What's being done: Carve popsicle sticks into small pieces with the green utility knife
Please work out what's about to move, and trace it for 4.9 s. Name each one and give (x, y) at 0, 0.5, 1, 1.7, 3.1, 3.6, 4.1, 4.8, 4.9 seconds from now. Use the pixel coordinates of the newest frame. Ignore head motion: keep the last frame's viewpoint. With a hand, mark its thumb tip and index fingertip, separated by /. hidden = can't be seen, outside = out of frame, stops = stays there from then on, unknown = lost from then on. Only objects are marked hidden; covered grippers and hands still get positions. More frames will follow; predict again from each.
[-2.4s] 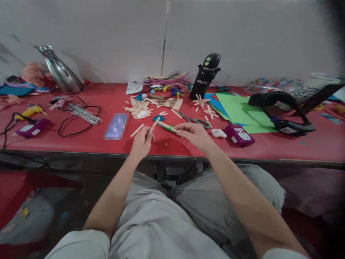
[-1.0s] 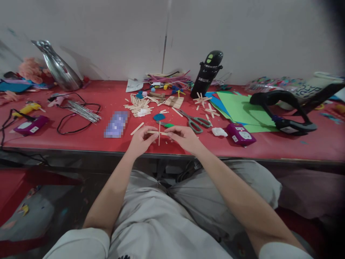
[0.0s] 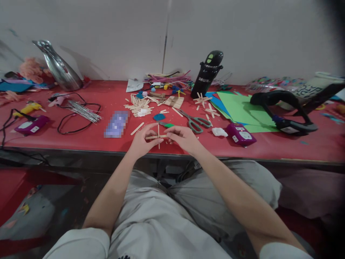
left hand: (163, 140)/(159, 125) (163, 140)/(161, 124) (161, 137)/(159, 122) (162, 137)/(159, 122) (163, 141)/(161, 123) (164, 142)/(158, 126) (165, 142)/(159, 127) (167, 152)/(161, 123) (167, 152)/(161, 122)

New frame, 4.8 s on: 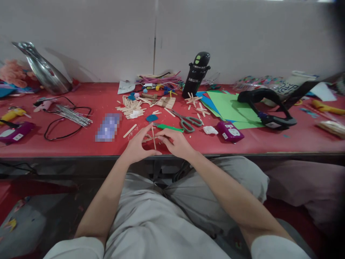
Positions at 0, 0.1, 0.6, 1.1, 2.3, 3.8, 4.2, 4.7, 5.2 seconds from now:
left hand: (160, 153)/(153, 124) (161, 153)/(154, 124) (161, 153)/(154, 125) (160, 152)/(152, 124) (161, 152)/(152, 124) (159, 144)/(147, 126) (158, 144)/(147, 125) (157, 146)/(152, 126) (161, 153)/(153, 127)
right hand: (160, 137)/(155, 138) (159, 137)/(154, 138) (160, 137)/(156, 138) (161, 137)/(156, 136) (162, 137)/(155, 136) (159, 139)/(155, 139) (158, 140)/(155, 141) (154, 142)/(159, 144) (159, 139)/(156, 140)

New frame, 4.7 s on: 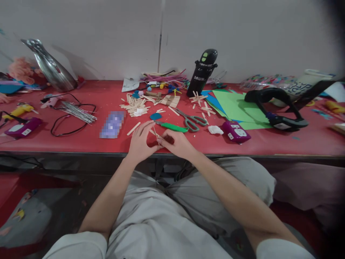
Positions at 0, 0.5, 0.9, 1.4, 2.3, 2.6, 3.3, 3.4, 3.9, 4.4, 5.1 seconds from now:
plain popsicle stick: (157, 135) (157, 137) (157, 139) (156, 136) (174, 122) (182, 119) hidden hidden hidden hidden hidden
plain popsicle stick: (174, 111) (174, 111) (174, 111) (174, 111) (174, 111) (174, 111) (174, 111) (174, 111) hidden hidden (175, 118)
left hand: (161, 145)/(156, 124) (165, 151)/(157, 125) (163, 151)/(160, 126) (164, 148)/(155, 124) stops
right hand: (158, 140)/(162, 142) (162, 138)/(160, 139) (164, 137)/(159, 138) (165, 135)/(162, 136) (180, 122)/(182, 129) (186, 117)/(183, 121) (180, 118)/(176, 116) (177, 117)/(173, 115) unknown

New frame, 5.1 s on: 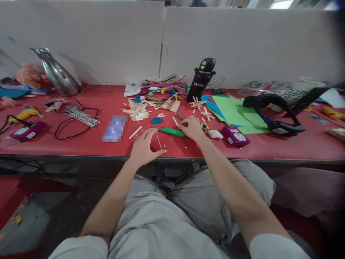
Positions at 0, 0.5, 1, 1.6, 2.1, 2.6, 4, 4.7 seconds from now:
green utility knife: (171, 132) (171, 132) (171, 132) (171, 132) (171, 132) (171, 132) (178, 126) (188, 126)
notched popsicle stick: (159, 141) (158, 140) (158, 139) (157, 138) (158, 140) (154, 141) (152, 141) (151, 141)
plain popsicle stick: (176, 122) (174, 122) (171, 121) (164, 137) (165, 138) (165, 135) (157, 138) (158, 141)
left hand: (165, 151)/(158, 131) (164, 148)/(157, 130) (166, 148)/(159, 133) (165, 148)/(153, 127) (165, 149)/(154, 130) (157, 145)/(157, 135) (149, 132)/(149, 135) (150, 134)/(150, 134)
right hand: (178, 125)/(180, 127) (180, 125)/(180, 126) (179, 122)/(176, 123) (171, 134)/(171, 136) (171, 135)/(172, 137) (172, 133)/(173, 137) (177, 126)/(180, 119) (184, 120)/(191, 113)

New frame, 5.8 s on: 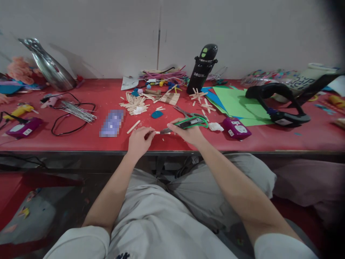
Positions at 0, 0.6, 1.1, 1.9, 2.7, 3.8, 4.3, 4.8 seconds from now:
green utility knife: (184, 124) (184, 123) (185, 124) (184, 127) (180, 127) (178, 129) stops
notched popsicle stick: (149, 135) hidden hidden (158, 132) (160, 135) stops
left hand: (155, 132)/(155, 132) (156, 135)/(155, 137) (157, 136)/(155, 140) (163, 138)/(158, 128) (164, 139)/(159, 129) (163, 141)/(158, 126) (166, 143)/(158, 127) (169, 150)/(158, 126)

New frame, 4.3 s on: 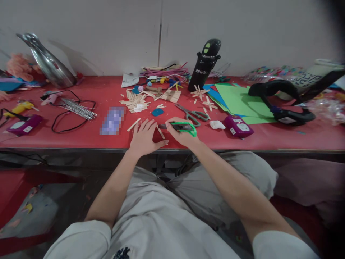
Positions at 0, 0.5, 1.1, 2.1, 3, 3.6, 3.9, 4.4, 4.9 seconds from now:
left hand: (166, 140)/(159, 124) (169, 148)/(159, 124) (164, 137)/(158, 124) stops

